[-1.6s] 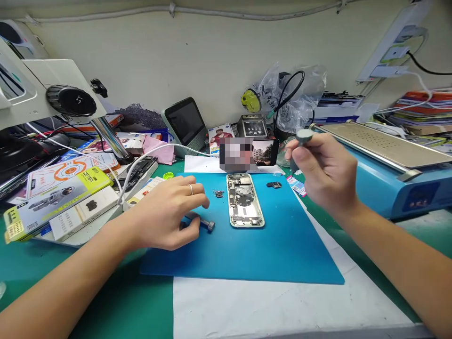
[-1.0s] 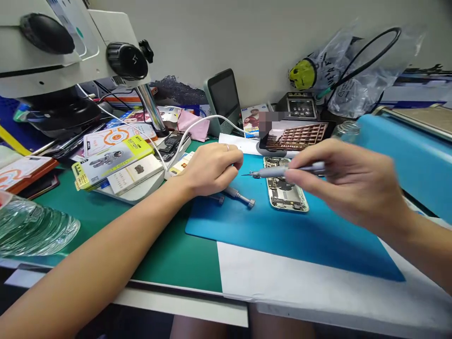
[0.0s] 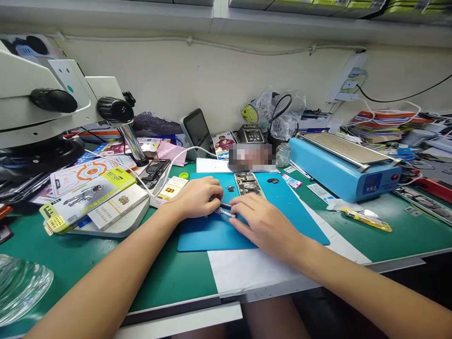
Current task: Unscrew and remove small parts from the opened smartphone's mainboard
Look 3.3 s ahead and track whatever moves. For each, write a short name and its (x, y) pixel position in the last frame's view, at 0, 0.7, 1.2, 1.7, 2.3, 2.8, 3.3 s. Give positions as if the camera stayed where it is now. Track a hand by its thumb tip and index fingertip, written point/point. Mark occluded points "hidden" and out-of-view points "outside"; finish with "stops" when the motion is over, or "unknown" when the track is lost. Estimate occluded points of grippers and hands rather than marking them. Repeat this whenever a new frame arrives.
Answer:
silver precision screwdriver: (227, 213) (276, 221) (283, 229) (286, 248) (266, 226) (217, 200) hidden
left hand: (223, 205)/(224, 194) (225, 206)/(226, 195) (224, 208)/(225, 197) (223, 208)/(222, 199) (221, 194)/(219, 185) unknown
right hand: (229, 216)/(231, 217) (271, 214)/(267, 213) (277, 226)/(274, 222) (286, 256)/(272, 253) (258, 228)/(255, 222) (209, 200)/(209, 188) (201, 220)/(199, 206)

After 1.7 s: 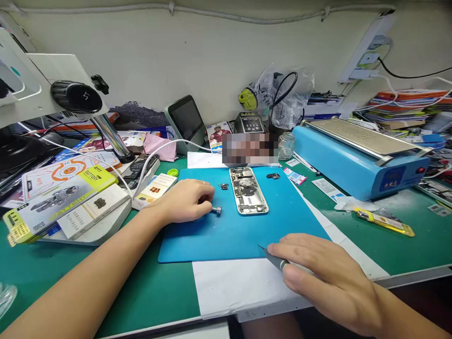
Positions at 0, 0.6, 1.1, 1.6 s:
silver precision screwdriver: (284, 265) (258, 239) (207, 200) hidden
left hand: (215, 208)/(215, 197) (213, 192)/(212, 182) unknown
right hand: (284, 271)/(265, 273) (250, 239)/(244, 235) (198, 200)/(199, 186) (188, 224)/(187, 207)

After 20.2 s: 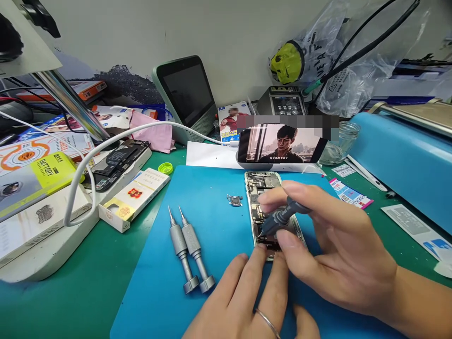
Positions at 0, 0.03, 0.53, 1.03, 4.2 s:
dark gray precision screwdriver: (280, 218) (280, 218) (279, 216) (287, 217) (326, 221)
left hand: (293, 314)/(292, 293) (293, 314)/(292, 293) (285, 297)/(286, 302) (292, 297)/(293, 307) (306, 322)/(297, 311)
right hand: (279, 229)/(287, 185) (281, 229)/(288, 184) (272, 230)/(276, 181) (273, 226)/(284, 183) (295, 225)/(337, 171)

